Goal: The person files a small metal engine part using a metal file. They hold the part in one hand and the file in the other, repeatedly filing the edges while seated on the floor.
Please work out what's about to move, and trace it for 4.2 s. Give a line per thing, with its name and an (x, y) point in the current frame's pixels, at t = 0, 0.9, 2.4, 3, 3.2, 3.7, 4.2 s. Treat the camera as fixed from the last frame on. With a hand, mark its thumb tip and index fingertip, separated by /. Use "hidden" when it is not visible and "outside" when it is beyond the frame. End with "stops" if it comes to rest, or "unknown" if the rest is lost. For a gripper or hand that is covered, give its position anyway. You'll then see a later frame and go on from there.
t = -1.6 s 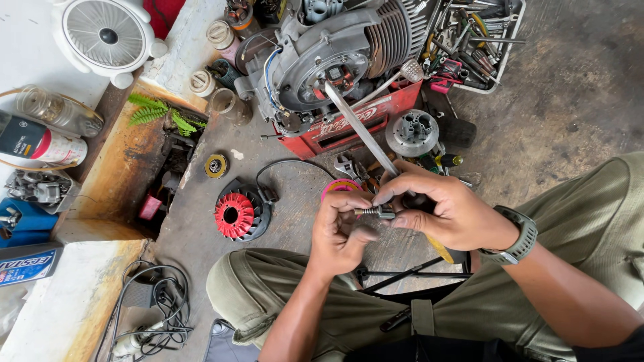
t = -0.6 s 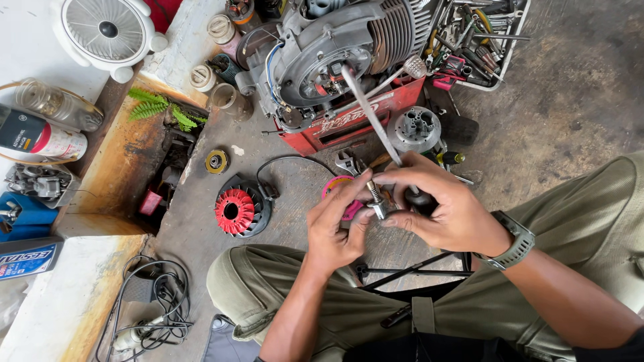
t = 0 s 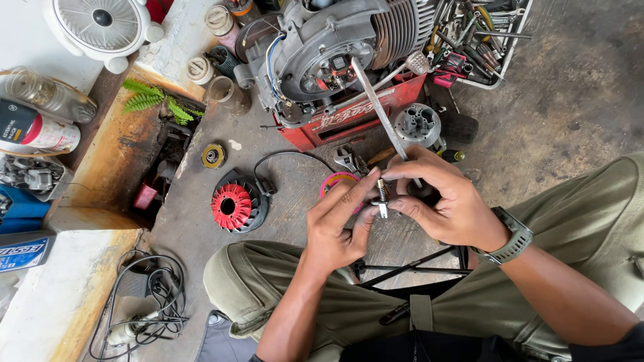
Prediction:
flat metal file with yellow and black handle: (402, 154) (398, 159) (409, 170) (408, 177) (406, 180) (407, 181) (404, 159)
left hand: (375, 204)/(378, 173) (386, 216)/(383, 191) (386, 193)/(383, 172) (394, 196)/(380, 178) (391, 196)/(380, 180) (393, 198)/(390, 198) (383, 192)/(378, 177)
right hand: (394, 198)/(383, 175) (397, 206)/(385, 191) (396, 175)/(389, 173) (396, 186)/(386, 188) (394, 185)/(383, 186) (393, 187)/(382, 188) (396, 175)/(388, 167)

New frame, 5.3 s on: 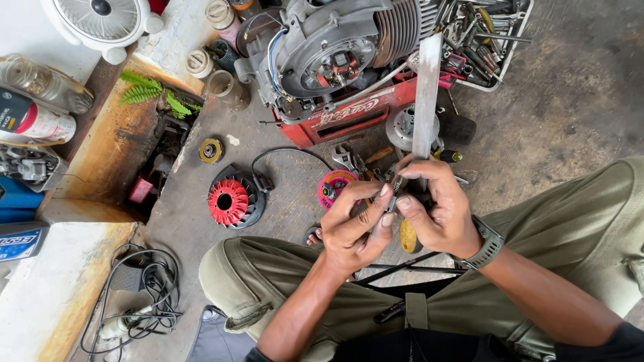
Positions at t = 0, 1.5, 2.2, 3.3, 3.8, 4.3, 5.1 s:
flat metal file with yellow and black handle: (422, 144) (394, 158) (413, 152) (407, 155) (418, 147) (383, 173) (381, 173)
small metal engine part with spring: (393, 194) (390, 195) (393, 193) (395, 186) (369, 169) (359, 169) (361, 167)
left hand: (386, 213)/(390, 193) (388, 199)/(387, 195) (398, 211)/(388, 190) (401, 198)/(382, 184) (367, 176)/(365, 166) (360, 172)/(352, 166) (369, 174)/(358, 173)
right hand: (405, 196)/(404, 174) (393, 187)/(389, 189) (402, 185)/(394, 178) (400, 177)/(380, 173) (422, 165)/(423, 126) (382, 186)/(374, 162) (379, 185)/(372, 167)

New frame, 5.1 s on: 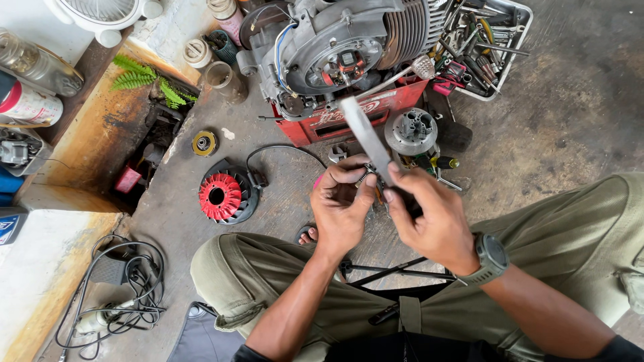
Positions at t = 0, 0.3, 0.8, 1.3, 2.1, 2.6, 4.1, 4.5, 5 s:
flat metal file with yellow and black handle: (392, 178) (387, 181) (387, 172) (387, 172) (383, 180) (378, 176) (372, 173) (372, 172) (373, 167)
small metal engine part with spring: (369, 171) (366, 171) (366, 170) (366, 170) (361, 169) (358, 168) (351, 166) stops
left hand: (376, 178)/(366, 177) (373, 177)/(363, 178) (372, 177)/(361, 178) (370, 177)/(361, 179) (364, 175)/(354, 179) (362, 175)/(354, 179) (353, 171)/(345, 175) stops
right hand: (390, 190)/(384, 172) (385, 191)/(380, 183) (380, 184)/(381, 174) (379, 190)/(379, 176) (380, 192)/(376, 183) (376, 188)/(372, 181) (368, 186)/(363, 177) (369, 186)/(365, 177) (368, 183)/(364, 169)

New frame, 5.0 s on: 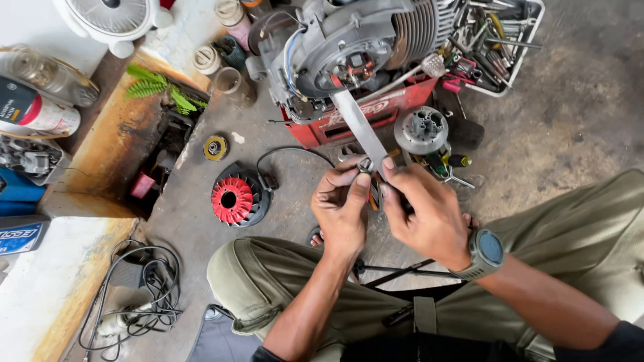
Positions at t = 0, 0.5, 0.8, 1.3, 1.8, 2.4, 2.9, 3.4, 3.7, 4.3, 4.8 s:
flat metal file with yellow and black handle: (387, 169) (387, 175) (390, 184) (421, 139) (415, 142) (402, 169) (400, 169) (399, 172) (394, 168) (396, 176) (397, 175)
small metal engine part with spring: (365, 166) (365, 167) (366, 172) (377, 176) (388, 179) (381, 171) (382, 174) (379, 177) (379, 177) (373, 178) (371, 177)
left hand: (366, 176)/(357, 178) (367, 176)/(359, 176) (367, 179)/(359, 181) (376, 183)/(367, 178) (384, 190)/(374, 186) (385, 182)/(370, 162) (386, 183)/(379, 166) (382, 186)/(377, 175) (382, 185)/(378, 174) (374, 183)/(370, 173) (374, 182)/(372, 173)
right hand: (383, 184)/(379, 171) (384, 193)/(379, 178) (387, 197)/(383, 184) (419, 165)/(402, 157) (406, 167)/(395, 169) (402, 184)/(398, 149) (405, 177)/(391, 159) (401, 180)/(393, 185) (398, 178)/(389, 180) (399, 186)/(391, 193) (399, 183)/(396, 193)

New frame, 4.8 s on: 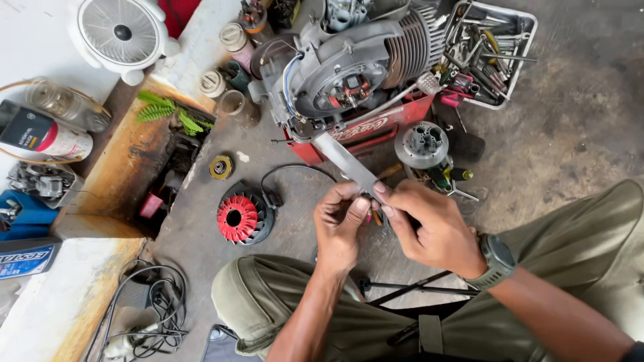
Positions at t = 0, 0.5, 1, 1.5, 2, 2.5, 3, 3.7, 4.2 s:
right hand: (389, 203)/(386, 212) (388, 201)/(384, 210) (390, 197)/(387, 205) (389, 199)/(382, 205) (393, 204)/(384, 209) (390, 200)/(377, 205) (387, 195)/(381, 197) stops

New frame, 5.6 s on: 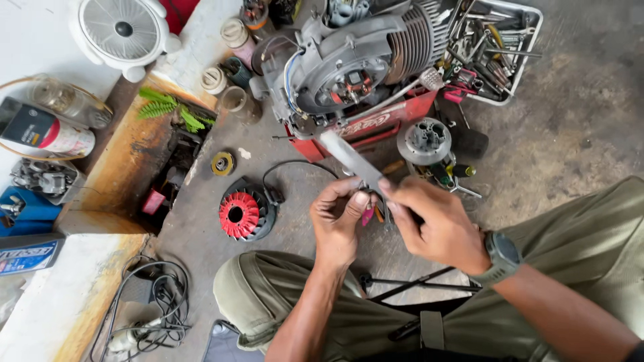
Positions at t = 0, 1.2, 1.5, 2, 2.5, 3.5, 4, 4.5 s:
flat metal file with yellow and black handle: (388, 192) (389, 195) (383, 187) (382, 185) (382, 180) (384, 179) (385, 179) (397, 169)
right hand: (393, 200)/(388, 204) (393, 204)/(385, 204) (389, 197)/(380, 203) (388, 195)/(376, 199) (386, 190)/(378, 194) (390, 190)/(380, 194) (391, 190)/(380, 190) (399, 180)/(390, 175)

